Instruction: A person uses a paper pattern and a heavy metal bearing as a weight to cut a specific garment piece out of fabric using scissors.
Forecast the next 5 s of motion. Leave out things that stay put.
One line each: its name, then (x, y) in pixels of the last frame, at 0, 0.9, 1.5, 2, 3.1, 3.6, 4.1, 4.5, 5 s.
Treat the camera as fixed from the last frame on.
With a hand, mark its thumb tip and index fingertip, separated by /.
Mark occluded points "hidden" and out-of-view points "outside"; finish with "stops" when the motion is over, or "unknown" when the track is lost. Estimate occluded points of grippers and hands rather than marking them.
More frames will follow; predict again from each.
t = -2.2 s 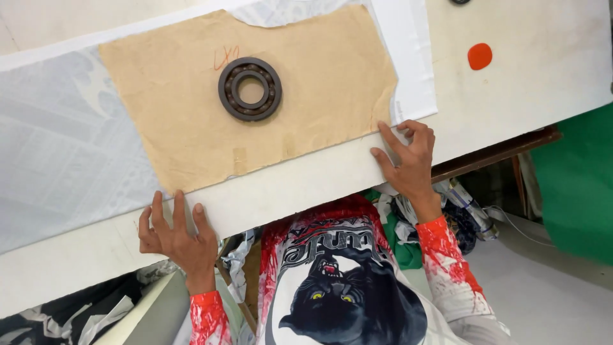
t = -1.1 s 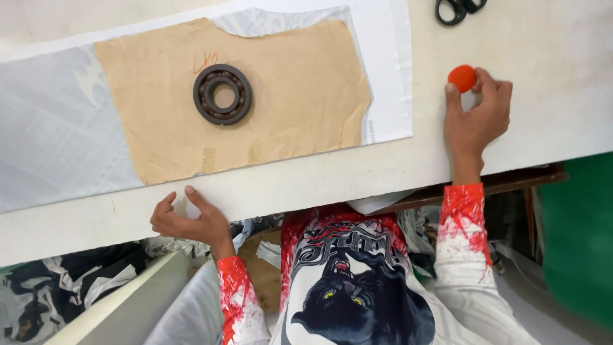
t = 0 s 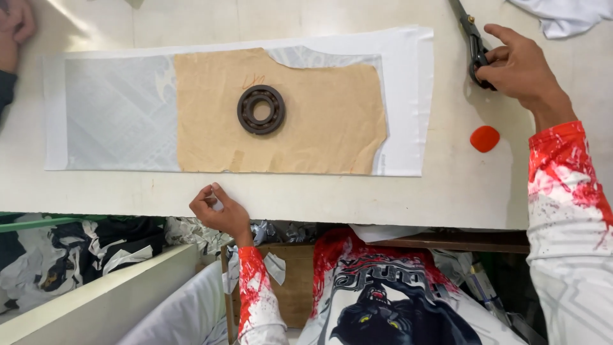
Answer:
black tailor's scissors: (472, 40) (372, 264) (372, 239) (367, 232) (364, 218) (359, 209) (354, 202) (351, 195) (349, 190)
left hand: (211, 186)/(212, 191) (346, 155)/(350, 146) (359, 158)/(366, 144) (364, 157)/(371, 141) (365, 155)/(377, 136) (371, 157)/(385, 133) (371, 157)/(385, 131) (368, 137)/(387, 129) (367, 139)/(392, 128)
right hand: (482, 74)/(485, 29) (365, 297)/(376, 266) (358, 268)/(374, 245) (349, 263)/(371, 238) (340, 243)/(366, 223) (330, 233)/(361, 217) (324, 220)/(357, 209) (322, 208)/(355, 199) (321, 202)/(355, 194)

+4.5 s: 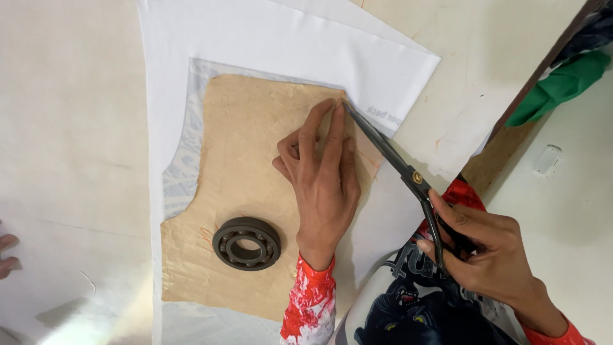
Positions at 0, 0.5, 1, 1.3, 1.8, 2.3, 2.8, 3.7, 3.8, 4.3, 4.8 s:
black tailor's scissors: (414, 179) (405, 179) (402, 178) (399, 173) (397, 167) (478, 143) (501, 97) (443, 103) (435, 103) (422, 94) (403, 89)
left hand: (341, 141)/(341, 106) (343, 140)/(341, 96) (346, 138)/(340, 95) (349, 137)/(339, 94) (354, 137)/(339, 97) (336, 138)/(327, 110) (317, 100)/(255, 97) (317, 104)/(255, 97) (315, 105)/(255, 96) (298, 109)/(255, 96) (299, 107)/(247, 94)
right hand: (420, 240)/(429, 190) (409, 238)/(423, 189) (403, 241)/(418, 189) (401, 238)/(414, 185) (401, 231)/(413, 179) (518, 211)/(500, 148) (605, 136)/(530, 91) (510, 149)/(470, 100) (501, 149)/(462, 99) (488, 144)/(451, 90) (463, 140)/(430, 84)

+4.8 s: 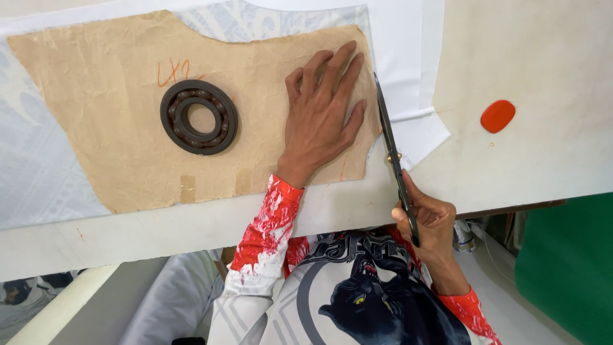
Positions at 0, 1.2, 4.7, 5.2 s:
black tailor's scissors: (396, 161) (391, 127) (507, 132) outside
right hand: (391, 211)/(403, 174) (391, 183)/(401, 145) (497, 185)/(520, 146) outside

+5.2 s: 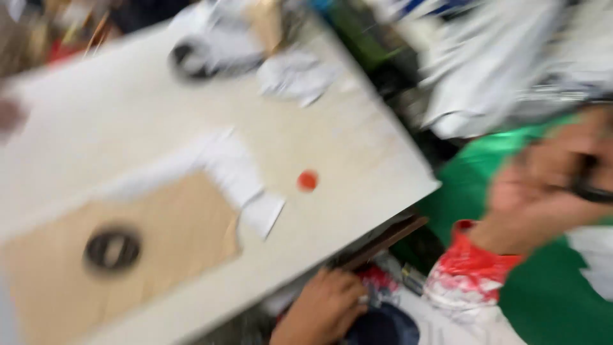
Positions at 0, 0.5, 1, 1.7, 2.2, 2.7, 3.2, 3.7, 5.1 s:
black tailor's scissors: (589, 177) (354, 184) (339, 170) (271, 180) (272, 159) (278, 154) (279, 152) (275, 152) (282, 153)
left hand: (363, 314)/(361, 303) (279, 235)/(270, 225) (246, 165)/(234, 153) (208, 210)/(202, 183) (208, 207)/(199, 184) (211, 208)/(200, 184) (210, 209)/(200, 184) (209, 209)/(203, 183) (195, 206)/(194, 193)
right hand: (591, 156)/(560, 176) (372, 229)/(367, 192) (358, 206)/(350, 174) (298, 183)/(283, 178) (297, 155)/(281, 153) (308, 149)/(284, 145) (309, 148)/(288, 146) (304, 149)/(284, 147) (305, 149)/(292, 146)

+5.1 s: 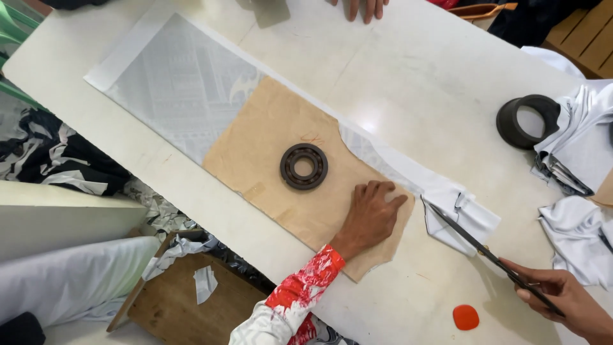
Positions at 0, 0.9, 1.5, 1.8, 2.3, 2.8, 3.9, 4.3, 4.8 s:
black tailor's scissors: (485, 251) (495, 257) (502, 260) (487, 251) (482, 240) (485, 237) (475, 231) (471, 226) (463, 219)
left hand: (390, 205)/(403, 197) (388, 206)/(411, 192) (386, 206)/(412, 194) (387, 208)/(415, 195) (388, 208)/(416, 193) (388, 207)/(415, 193) stops
right hand: (513, 284)/(500, 259) (524, 296)/(508, 269) (534, 300)/(516, 270) (522, 289)/(499, 259) (518, 275)/(495, 247) (521, 272)/(497, 243) (511, 266)/(491, 236) (506, 261)/(485, 231) (497, 251)/(475, 224)

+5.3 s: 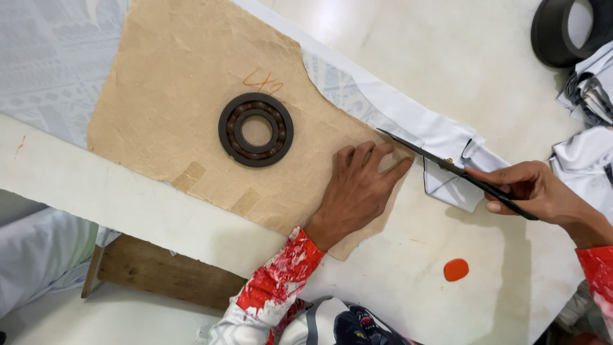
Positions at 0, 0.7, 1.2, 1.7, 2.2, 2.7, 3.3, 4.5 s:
black tailor's scissors: (450, 167) (439, 161) (429, 155) (422, 159) (413, 157) (403, 152) (392, 151) (372, 149)
left hand: (372, 175)/(407, 160) (370, 179)/(390, 170) (353, 157)/(351, 132) (353, 154)/(351, 134) (349, 155)/(348, 137) (349, 155)/(347, 138) (306, 101)/(305, 84) (285, 70)/(294, 63)
right hand: (486, 206)/(466, 172) (473, 205)/(457, 168) (465, 204)/(448, 164) (451, 212)/(441, 169) (440, 209)/(431, 166) (434, 199)/(422, 174) (412, 207)/(407, 160) (382, 203)/(383, 164)

